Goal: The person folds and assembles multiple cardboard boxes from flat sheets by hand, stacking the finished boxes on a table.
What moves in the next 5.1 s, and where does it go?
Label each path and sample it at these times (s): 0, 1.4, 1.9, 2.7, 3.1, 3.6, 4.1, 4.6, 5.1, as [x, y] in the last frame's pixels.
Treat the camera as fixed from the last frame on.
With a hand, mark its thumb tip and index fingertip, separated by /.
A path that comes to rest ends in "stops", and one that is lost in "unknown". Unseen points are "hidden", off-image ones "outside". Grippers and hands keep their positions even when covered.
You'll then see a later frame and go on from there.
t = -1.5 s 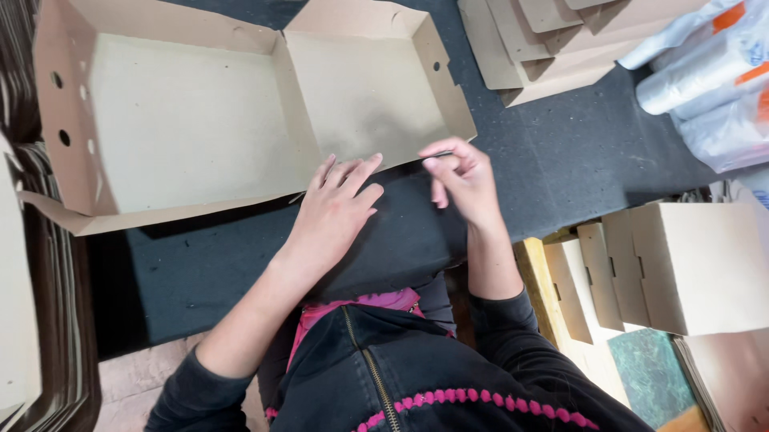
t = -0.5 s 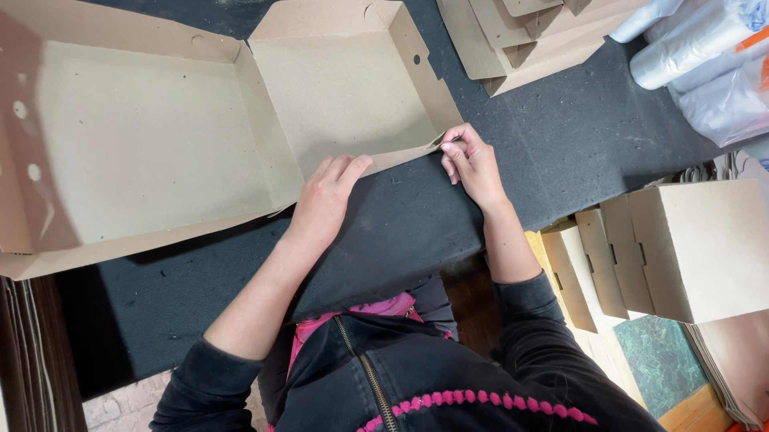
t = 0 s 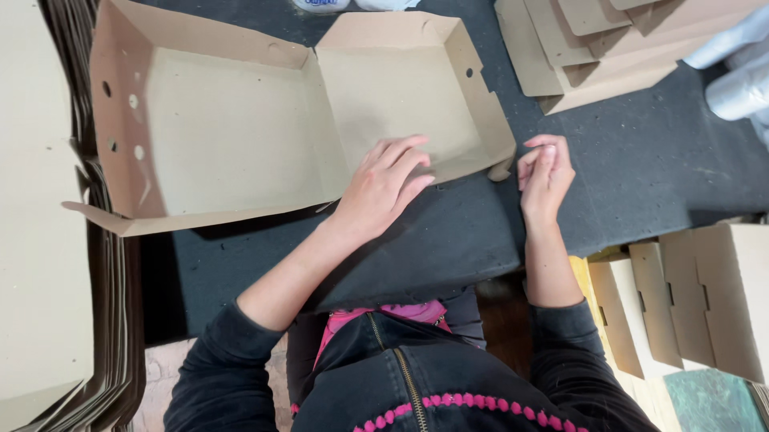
brown cardboard clamshell box: [318, 124] [327, 115] [284, 95] [298, 99] [302, 98] [321, 109] [319, 117] stops
left hand: [426, 173]/[425, 165] [100, 25]/outside [185, 204]/[190, 149] [317, 145]/[326, 162] [335, 152]/[337, 167] [291, 191]/[283, 184] [182, 201]/[174, 199] [160, 212]/[166, 216] [202, 264]/[150, 248]
right hand: [554, 144]/[527, 145] [446, 201]/[452, 142] [384, 188]/[383, 184] [404, 155]/[409, 153] [405, 154]/[409, 151] [454, 152]/[458, 145] [306, 186]/[278, 177] [300, 188]/[255, 176] [317, 229]/[296, 194]

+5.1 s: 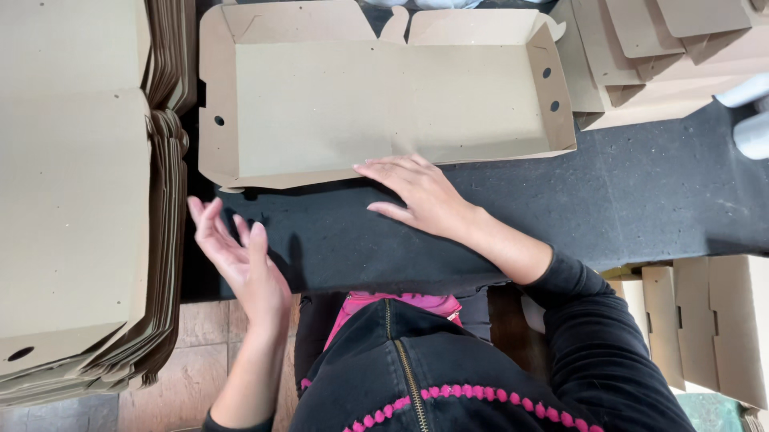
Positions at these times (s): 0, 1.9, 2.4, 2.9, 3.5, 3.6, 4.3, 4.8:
brown cardboard clamshell box: [390, 98] outside outside [87, 127] [80, 141] [78, 142] [74, 151] [90, 104]
left hand: [261, 221]/[216, 199] [280, 134]/[257, 105] [212, 121]/[183, 83] outside outside outside outside [46, 401]/[35, 377]
right hand: [369, 204]/[356, 167] outside unknown

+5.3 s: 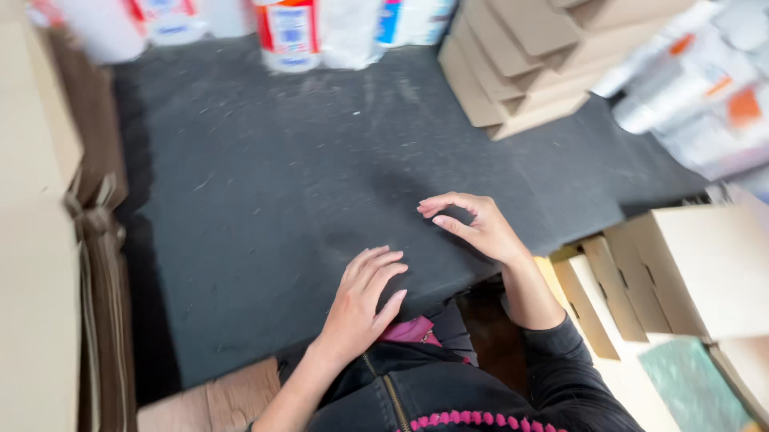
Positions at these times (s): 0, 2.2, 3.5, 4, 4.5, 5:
left hand: [401, 293]/[404, 271] [409, 269]/[407, 240] [347, 167]/[337, 147] [328, 168]/[283, 116] [302, 185]/[264, 133] [303, 184]/[265, 136]

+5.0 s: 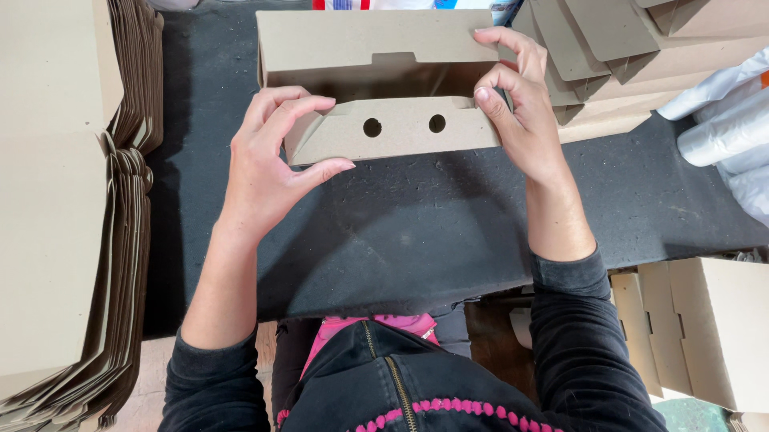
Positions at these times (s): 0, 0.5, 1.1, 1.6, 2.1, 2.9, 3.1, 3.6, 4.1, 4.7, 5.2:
brown cardboard clamshell box: [380, 88] [376, 91] [371, 92] [384, 78] [385, 88] [380, 146] [365, 136] [389, 125] stops
left hand: [354, 162]/[328, 106] [357, 167]/[334, 115] [363, 168]/[340, 113] [358, 154]/[326, 103] [302, 134]/[302, 132] [327, 254]/[331, 224] [292, 250]/[302, 248] [360, 243]/[357, 210] [328, 180]/[331, 186] [335, 175]/[337, 180] [327, 172]/[332, 175]
right hand: [476, 86]/[477, 109] [478, 102]/[483, 113] [480, 120]/[483, 125] [509, 139]/[513, 101] [466, 153]/[509, 105] [474, 69]/[498, 51] [495, 32]/outside [537, 95]/[519, 100] [485, 196]/[460, 198] [392, 192]/[383, 187] [409, 189]/[399, 187]

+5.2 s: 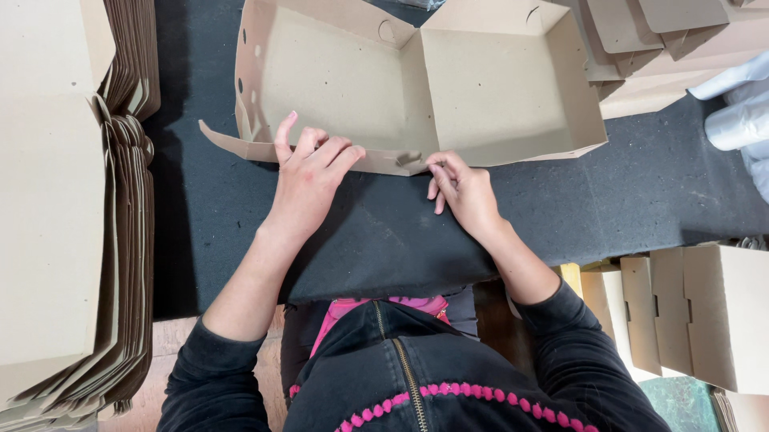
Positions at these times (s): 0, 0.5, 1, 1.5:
brown cardboard clamshell box: [421, 94] [366, 111] [351, 114] [351, 113]
left hand: [351, 150]/[356, 153] [279, 168]/[286, 172] [406, 203]/[424, 196] [413, 183]/[432, 174]
right hand: [435, 170]/[424, 166] [465, 177]/[455, 171] [463, 181]/[450, 170] [505, 161]/[500, 160]

